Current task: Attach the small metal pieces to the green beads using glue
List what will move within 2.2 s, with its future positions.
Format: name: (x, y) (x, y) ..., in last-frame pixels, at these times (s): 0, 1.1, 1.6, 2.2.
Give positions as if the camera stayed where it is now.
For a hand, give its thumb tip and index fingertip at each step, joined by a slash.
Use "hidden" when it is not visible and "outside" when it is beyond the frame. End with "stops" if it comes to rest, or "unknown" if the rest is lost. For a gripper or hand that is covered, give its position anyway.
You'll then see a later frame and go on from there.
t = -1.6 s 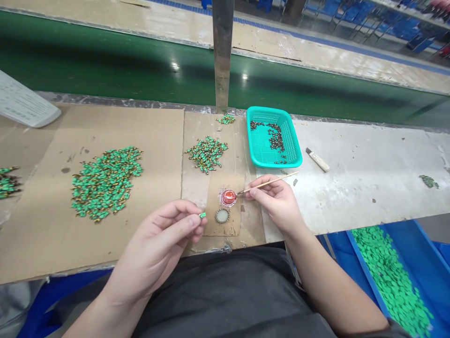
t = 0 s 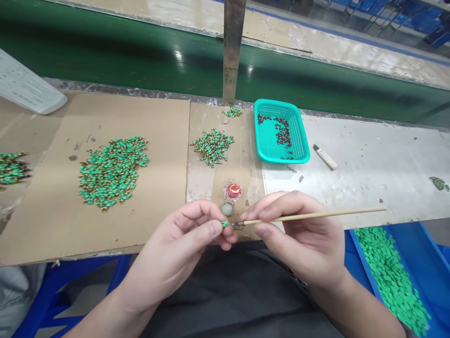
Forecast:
right hand: (252, 230)/(259, 225) (256, 225)/(269, 220) stops

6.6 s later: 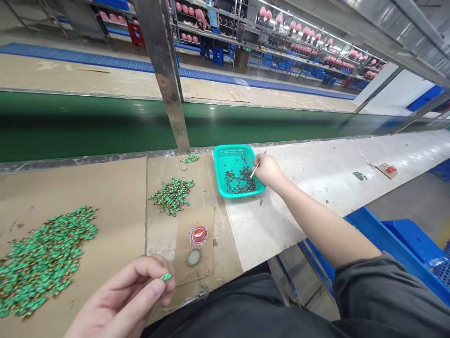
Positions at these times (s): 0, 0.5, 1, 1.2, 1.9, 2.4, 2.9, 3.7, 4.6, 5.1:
thin wooden glue brush: (257, 166) (246, 160) (231, 164) (249, 167) (235, 260) (229, 275) (233, 281) (235, 276) (240, 290) (240, 292)
small green bead: hidden hidden (162, 286) (167, 280) (183, 278) (190, 284) (190, 290) (192, 283) (195, 298) (194, 300)
tiny dark metal piece: hidden hidden hidden hidden (198, 269) (194, 281) (194, 287) (196, 281) (199, 296) (197, 299)
right hand: (245, 166)/(250, 164) (238, 161)/(237, 161) (223, 166)/(226, 164) (231, 175)/(231, 177) (196, 270)/(200, 265) (191, 293)/(200, 289) (195, 301)/(192, 305) (201, 280)/(195, 291) (198, 307)/(195, 306) (191, 304)/(193, 307)

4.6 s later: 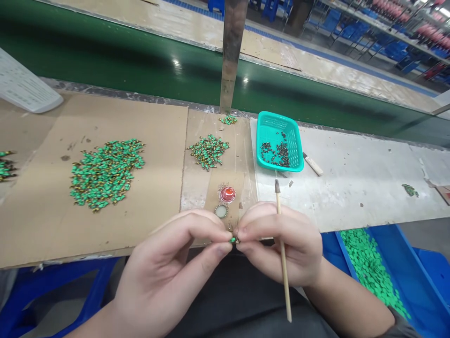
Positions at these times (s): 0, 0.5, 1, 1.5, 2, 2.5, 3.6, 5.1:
thin wooden glue brush: (283, 250) (280, 251) (278, 250) (273, 251) (273, 249) (287, 210) (300, 223) (280, 182)
left hand: (221, 239)/(228, 245) (210, 244)/(228, 248) (211, 243)/(226, 245) (216, 238)/(232, 247) (218, 238)/(231, 243) (212, 164)/(217, 169) (141, 160)/(130, 161) (197, 214)/(187, 220)
right hand: (235, 248)/(237, 247) (231, 244)/(233, 247) (232, 240)/(234, 246) (233, 238)/(232, 246) (234, 234)/(234, 242) (252, 191)/(252, 197) (272, 199)/(262, 206) (261, 181)/(260, 185)

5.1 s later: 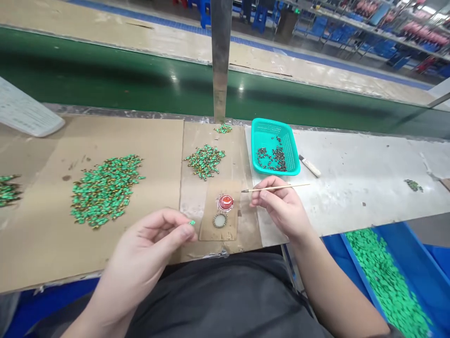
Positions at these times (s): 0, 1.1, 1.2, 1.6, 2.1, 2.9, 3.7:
thin wooden glue brush: (275, 188) (264, 188) (264, 189) (276, 211) (279, 222) (282, 221) (280, 217)
small green bead: (193, 223) (198, 223) (197, 223) (206, 233) (207, 244) (210, 248) (211, 251)
left hand: (193, 227)/(184, 233) (206, 221)/(196, 230) (207, 222)/(197, 230) (217, 230)/(202, 243) (216, 242)/(202, 253) (215, 247)/(206, 258) (217, 247)/(208, 259)
right hand: (255, 188)/(256, 191) (244, 191)/(250, 194) (245, 192)/(251, 194) (251, 222)/(258, 222) (244, 237)/(249, 234) (243, 240)/(247, 236) (242, 237)/(251, 236)

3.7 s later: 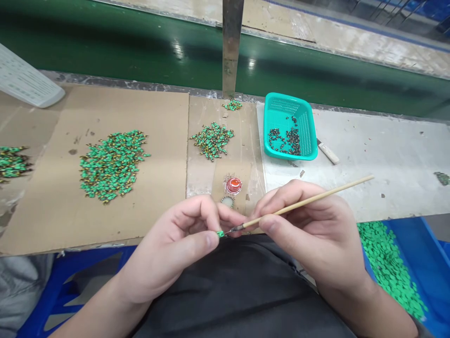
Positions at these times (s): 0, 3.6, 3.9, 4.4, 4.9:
thin wooden glue brush: (301, 204) (428, 196) (307, 231) (287, 232) (296, 227)
small green bead: (220, 234) (222, 199) (228, 217) stops
small knife with tape-wrapped handle: (327, 151) (357, 164) (257, 203) (231, 211) (245, 205)
left hand: (227, 231)/(217, 241) (224, 213)/(206, 215) (242, 221)/(224, 228) (234, 225)/(227, 228) (233, 222)/(224, 240)
right hand: (254, 222)/(265, 223) (339, 178)/(329, 182) (256, 225)/(257, 224) (232, 242)/(240, 230) (246, 234)/(253, 228)

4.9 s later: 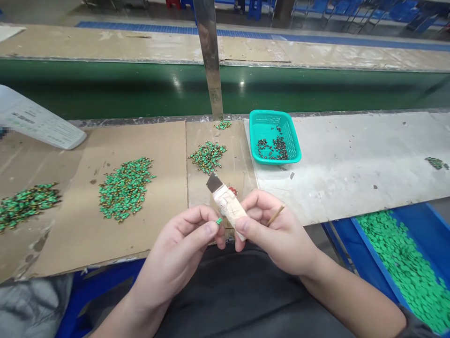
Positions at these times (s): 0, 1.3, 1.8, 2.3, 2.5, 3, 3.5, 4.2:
thin wooden glue brush: (273, 218) (283, 122) (266, 122) (294, 187) (274, 205) (265, 213) (266, 216) (267, 236)
small green bead: (219, 221) hidden (188, 216) (202, 227) (205, 235) (212, 240) stops
tiny dark metal piece: hidden hidden hidden (253, 203) (240, 224) (219, 237) (217, 238) hidden
small knife with tape-wrapped handle: (227, 204) hidden hidden (313, 162) stops
right hand: (229, 226)/(241, 225) (279, 130)/(279, 132) (269, 128)/(272, 127) (256, 205)/(259, 210) (240, 228)/(249, 230) (214, 249)/(221, 245) (217, 242)/(220, 247) (217, 237)/(221, 254)

